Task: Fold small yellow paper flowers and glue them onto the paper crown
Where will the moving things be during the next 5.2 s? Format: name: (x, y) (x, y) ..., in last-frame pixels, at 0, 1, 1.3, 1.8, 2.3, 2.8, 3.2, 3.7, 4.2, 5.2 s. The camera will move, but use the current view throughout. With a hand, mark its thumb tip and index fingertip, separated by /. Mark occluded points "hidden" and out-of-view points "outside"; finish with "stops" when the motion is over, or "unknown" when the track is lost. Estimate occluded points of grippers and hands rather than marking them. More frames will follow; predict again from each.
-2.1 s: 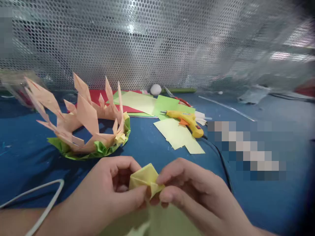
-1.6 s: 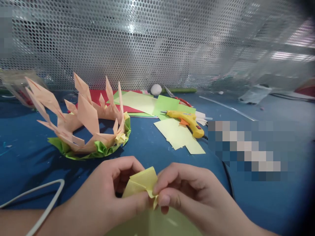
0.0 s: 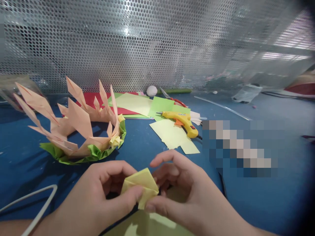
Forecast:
small folded yellow paper: (142, 185) (138, 197) (144, 189) (144, 185) (144, 185) (138, 182) (137, 180) (135, 179) (135, 174) (137, 173)
left hand: (146, 190)/(144, 197) (150, 192)/(132, 206) (154, 207)/(151, 201) (154, 199)/(147, 196) (155, 186)/(150, 197) (152, 178)/(140, 192) (149, 188)/(139, 189) (148, 182)/(130, 187) (144, 171)/(126, 179) (147, 173)/(132, 184)
right hand: (136, 216)/(150, 170) (142, 189)/(148, 169) (148, 183)/(152, 169) (138, 193)/(141, 180) (142, 180)/(164, 199) (136, 173)/(154, 192) (139, 172)/(154, 194) (134, 179)/(152, 203) (133, 184)/(148, 204) (134, 182)/(140, 210)

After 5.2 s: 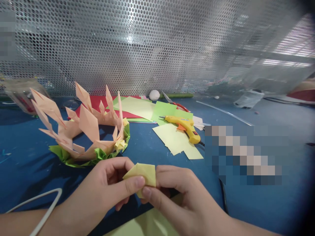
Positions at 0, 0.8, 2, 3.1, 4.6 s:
small folded yellow paper: (142, 178) (141, 177) (141, 174) (137, 176) (141, 171)
left hand: (153, 178)/(138, 188) (144, 170)/(139, 151) (148, 177)/(141, 160) (149, 193)/(145, 174) (151, 203)/(147, 161)
right hand: (140, 186)/(145, 215) (159, 186)/(155, 189) (145, 174)/(149, 171) (144, 175)/(140, 180) (140, 183)/(152, 161)

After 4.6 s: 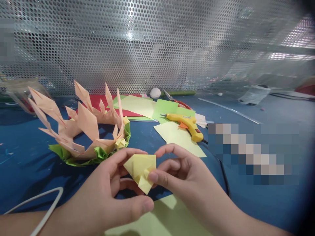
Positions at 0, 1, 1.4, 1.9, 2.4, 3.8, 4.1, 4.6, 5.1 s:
small folded yellow paper: (142, 170) (143, 166) (148, 170) (151, 175) (151, 175) (145, 174) (144, 175) (144, 178) (145, 179)
left hand: (152, 203)/(148, 159) (153, 177)/(145, 165) (156, 189)/(150, 172) (148, 188)/(145, 184) (155, 191)/(150, 190) (143, 160)/(143, 165) (144, 166)/(145, 164) (148, 167)/(147, 162) (146, 170)/(145, 160)
right hand: (141, 183)/(153, 160) (145, 176)/(151, 148) (140, 180)/(146, 150) (136, 184)/(156, 187) (136, 189)/(160, 191) (150, 178)/(152, 174) (149, 182)/(151, 175) (149, 186)/(152, 178) (144, 184)/(151, 175)

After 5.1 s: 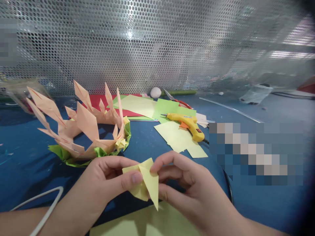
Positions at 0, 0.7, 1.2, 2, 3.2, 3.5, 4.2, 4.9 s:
small folded yellow paper: (145, 180) (141, 184) (140, 186) (141, 180) (138, 192) (134, 182) (131, 182) (139, 166)
left hand: (146, 171)/(146, 161) (145, 176)/(142, 175) (147, 182)/(139, 182) (155, 203)/(149, 182) (153, 205)/(148, 180) (146, 190)/(144, 166) (145, 191)/(147, 185) (152, 178)/(147, 182)
right hand: (144, 185)/(152, 175) (144, 195)/(147, 181) (139, 194)/(146, 187) (143, 187)/(143, 171) (142, 187)/(148, 199) (148, 178)/(141, 178) (152, 184)/(142, 185) (159, 178)/(141, 174)

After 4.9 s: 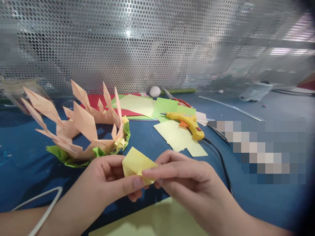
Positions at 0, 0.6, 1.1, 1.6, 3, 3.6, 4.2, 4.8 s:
small folded yellow paper: (138, 166) (141, 169) (140, 171) (140, 171) (142, 184) (143, 189) (142, 196) (144, 199)
left hand: (152, 178)/(146, 181) (150, 174)/(148, 184) (146, 175)/(141, 186) (148, 184)/(141, 189) (148, 187)/(141, 198) (156, 206)/(139, 199) (155, 199)/(136, 213) (151, 194)/(134, 215)
right hand: (158, 177)/(140, 174) (145, 183)/(142, 184) (144, 179)/(151, 172) (147, 184)/(150, 166) (155, 185)/(138, 194) (149, 194)/(154, 199) (144, 192)/(154, 198) (146, 183)/(149, 186)

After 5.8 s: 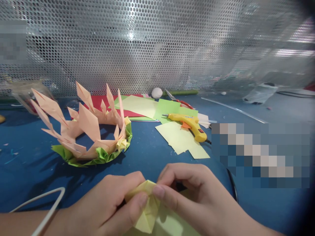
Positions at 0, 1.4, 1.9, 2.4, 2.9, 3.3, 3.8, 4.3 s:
small folded yellow paper: (147, 203) (148, 186) (150, 198) (142, 183) (144, 185) (147, 186) (149, 185) (152, 179)
left hand: (148, 202)/(138, 222) (158, 196)/(142, 203) (148, 199)/(135, 211) (146, 177)/(136, 200) (149, 178)/(134, 210) (154, 201)/(131, 219) (152, 191)/(144, 220) (141, 194)/(158, 174)
right hand: (146, 188)/(153, 205) (144, 193)/(149, 192) (139, 206)/(161, 203) (154, 193)/(150, 201) (155, 194)/(152, 200) (160, 192)/(159, 202) (161, 191)/(156, 190) (144, 181)/(154, 181)

